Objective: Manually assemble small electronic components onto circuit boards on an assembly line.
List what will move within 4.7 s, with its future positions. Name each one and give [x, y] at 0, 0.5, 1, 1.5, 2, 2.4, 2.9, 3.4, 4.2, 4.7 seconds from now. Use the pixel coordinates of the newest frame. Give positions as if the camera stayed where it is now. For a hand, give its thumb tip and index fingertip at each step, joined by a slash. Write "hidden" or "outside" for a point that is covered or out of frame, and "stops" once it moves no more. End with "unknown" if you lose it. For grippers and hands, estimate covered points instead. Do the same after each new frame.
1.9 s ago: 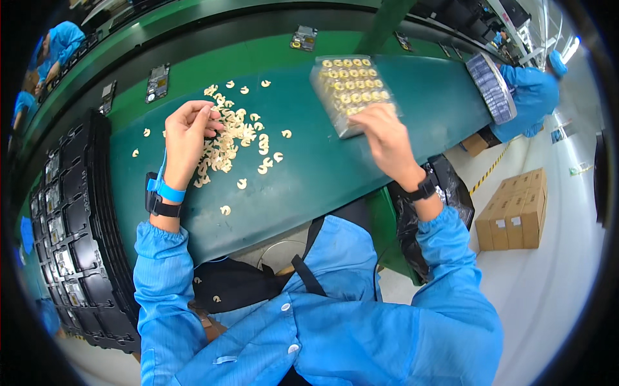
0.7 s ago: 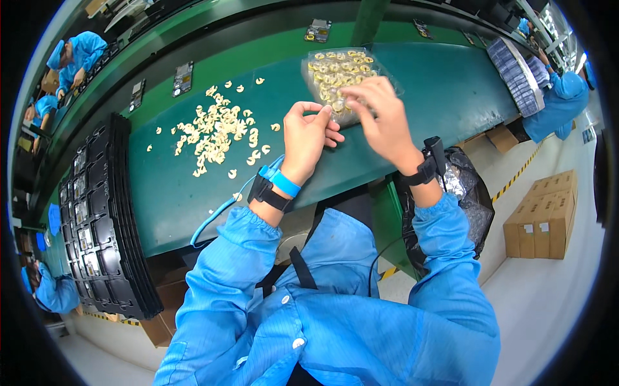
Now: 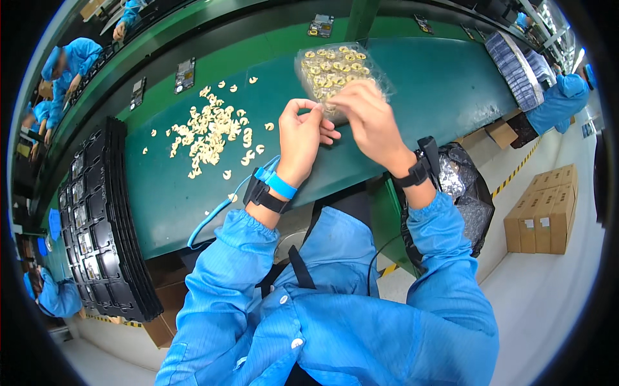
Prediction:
clear plastic blister tray: [339, 71] [340, 78] [337, 78] [336, 77] [341, 71] [332, 71] [273, 111] [272, 115] [280, 129] [291, 128]
left hand: [321, 107]/[318, 109] [319, 100]/[326, 107] [318, 96]/[324, 103] [316, 102]/[321, 109] [315, 108]/[318, 114] [307, 114]/[309, 118] [251, 150]/[250, 154] [253, 151]/[253, 156] [258, 105]/[245, 111] [262, 102]/[252, 104]
right hand: [351, 109]/[339, 98] [384, 89]/[391, 79] [380, 86]/[381, 77] [380, 89]/[381, 78] [379, 92]/[381, 82] [372, 95]/[377, 80] [305, 138]/[315, 116] [309, 135]/[314, 113] [315, 147]/[313, 119] [325, 125]/[324, 113]

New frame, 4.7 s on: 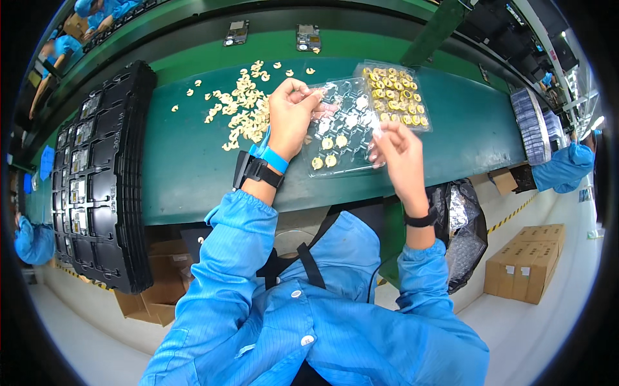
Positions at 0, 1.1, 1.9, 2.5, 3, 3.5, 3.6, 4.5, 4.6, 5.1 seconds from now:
clear plastic blister tray: [342, 126] [342, 118] [355, 90] [351, 98] [349, 93] [343, 93] [345, 92] [349, 92] [347, 94] [353, 82]
small yellow-rimmed disc: hidden [350, 114] [372, 89] [364, 121] [357, 146] stops
left hand: [320, 94]/[310, 93] [320, 89]/[309, 88] [337, 100]/[331, 87] [341, 119]/[336, 89] [337, 110]/[327, 86] [330, 111]/[321, 91] [335, 112]/[324, 91] [337, 114]/[326, 91] [338, 115]/[327, 91] [335, 109]/[328, 93]
right hand: [377, 133]/[376, 122] [357, 98]/[361, 90] [374, 89]/[381, 74] [366, 98]/[373, 87] [361, 101]/[373, 79] [347, 116]/[358, 82] [351, 114]/[363, 81] [357, 112]/[370, 83] [356, 114]/[367, 84] [366, 104]/[380, 74]

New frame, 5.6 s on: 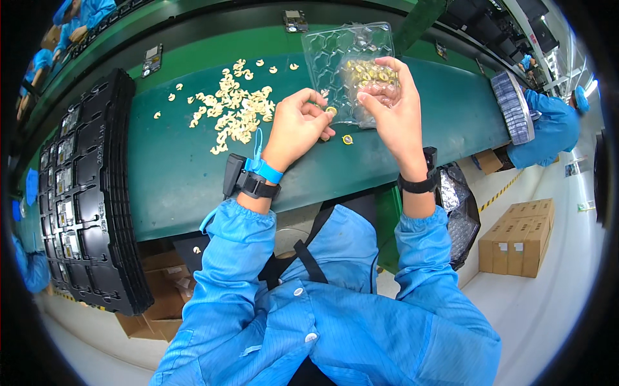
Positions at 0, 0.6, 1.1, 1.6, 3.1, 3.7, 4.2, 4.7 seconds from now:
clear plastic blister tray: [350, 74] [343, 79] [359, 80] [493, 189] [450, 242] [420, 239] hidden hidden
black trash bag with plastic waste: [455, 210] [455, 210] [455, 210] [455, 210] [437, 224] [436, 221] [433, 217] [429, 226]
left hand: [331, 114]/[328, 106] [321, 115]/[312, 109] [325, 112]/[323, 101] [313, 95]/[312, 97] [432, 228]/[441, 227] [418, 225]/[428, 227] [430, 236]/[432, 232] [415, 239]/[430, 217]
right hand: [364, 94]/[377, 62] [351, 100]/[366, 68] [368, 99]/[386, 68] [500, 199]/[510, 185] [450, 267]/[455, 256] [427, 227]/[427, 226] [418, 233]/[416, 222] [458, 101]/[452, 105]

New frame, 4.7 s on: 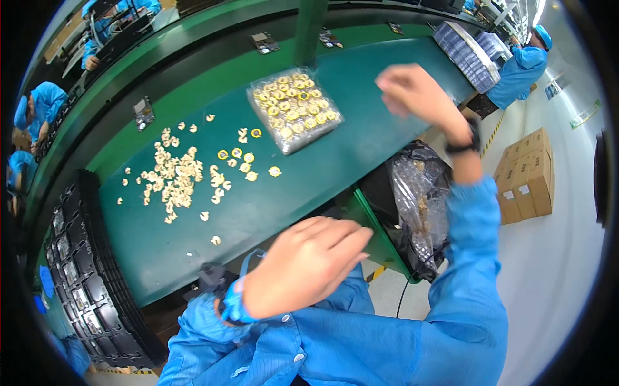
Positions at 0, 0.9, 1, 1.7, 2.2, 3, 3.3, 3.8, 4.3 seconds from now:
circuit board with metal shields: [330, 39] [301, 65] [267, 89] [171, 145] stops
circuit board with metal shields: [264, 42] [264, 42] [264, 42] [264, 42] [298, 36] [183, 197] stops
small yellow-rimmed disc: hidden hidden hidden hidden hidden [220, 158] [227, 154] [161, 161] [158, 157]
left hand: [357, 261]/[367, 235] [165, 158]/[163, 149] [165, 158]/[162, 149] [170, 162]/[168, 154] [155, 163]/[153, 155] [135, 160]/[134, 154] [145, 157]/[143, 151] [163, 159]/[180, 166] [159, 161]/[168, 158]
right hand: [384, 85]/[382, 91] [339, 80]/[342, 60] [303, 105]/[303, 79] [348, 36]/[355, 37] [309, 42]/[311, 25] [206, 215]/[195, 197] [233, 156]/[235, 146] [175, 159]/[169, 155] [172, 159]/[167, 151]

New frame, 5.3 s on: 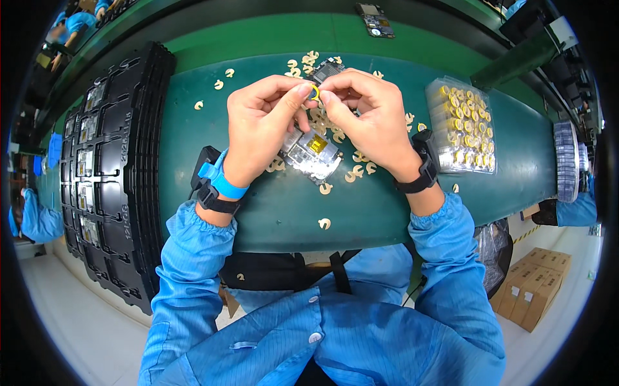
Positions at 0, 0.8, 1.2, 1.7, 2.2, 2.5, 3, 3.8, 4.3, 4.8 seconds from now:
circuit board with metal shields: [375, 20] [375, 20] [375, 20] [375, 20] [375, 20] [402, 21] [302, 10] [308, 71] [299, 85] [281, 99]
small yellow-rimmed disc: [311, 92] [294, 75] [318, 86] [317, 91] [410, 9] [402, 7] [384, 2] [303, 80] stops
left hand: [307, 89]/[313, 89] [290, 78]/[298, 76] [306, 87]/[314, 89] [309, 88]/[315, 96] [314, 93]/[317, 75] [307, 88]/[313, 80] [305, 79]/[311, 71] [287, 72]/[307, 66] [288, 74]/[310, 71] [301, 81]/[312, 66]
right hand: [327, 97]/[323, 90] [336, 103]/[342, 104] [330, 97]/[331, 86] [329, 94]/[328, 85] [409, 12]/[414, 13] [404, 30]/[422, 13] [354, 20]/[385, 6] [317, 76]/[317, 80] stops

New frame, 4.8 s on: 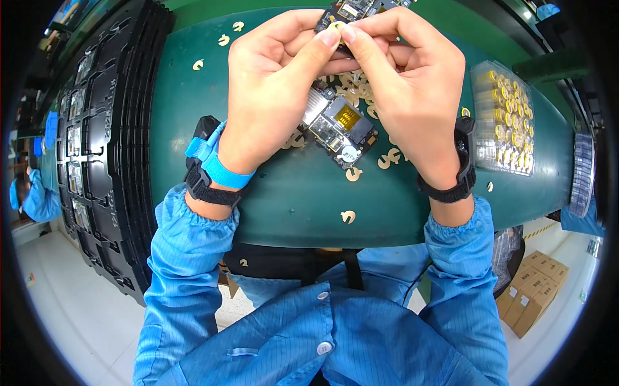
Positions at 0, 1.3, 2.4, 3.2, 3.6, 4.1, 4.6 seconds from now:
circuit board with metal shields: [358, 14] [359, 9] outside stops
small yellow-rimmed disc: [338, 31] [325, 21] hidden hidden hidden hidden hidden
small yellow-rimmed disc: hidden hidden [431, 120] [357, 2] [352, 10] [354, 20] [358, 22]
left hand: [337, 33]/[350, 18] [321, 25]/[334, 13] [315, 26]/[323, 21] [348, 2]/outside [336, 15]/outside [350, 23]/[352, 8] [353, 22]/[366, 14]
right hand: [355, 32]/[357, 39] [384, 9]/[394, 15] [437, 120]/[445, 112] [375, 7]/outside [365, 27]/[358, 19] [366, 35]/[368, 26] [369, 39]/[375, 39]

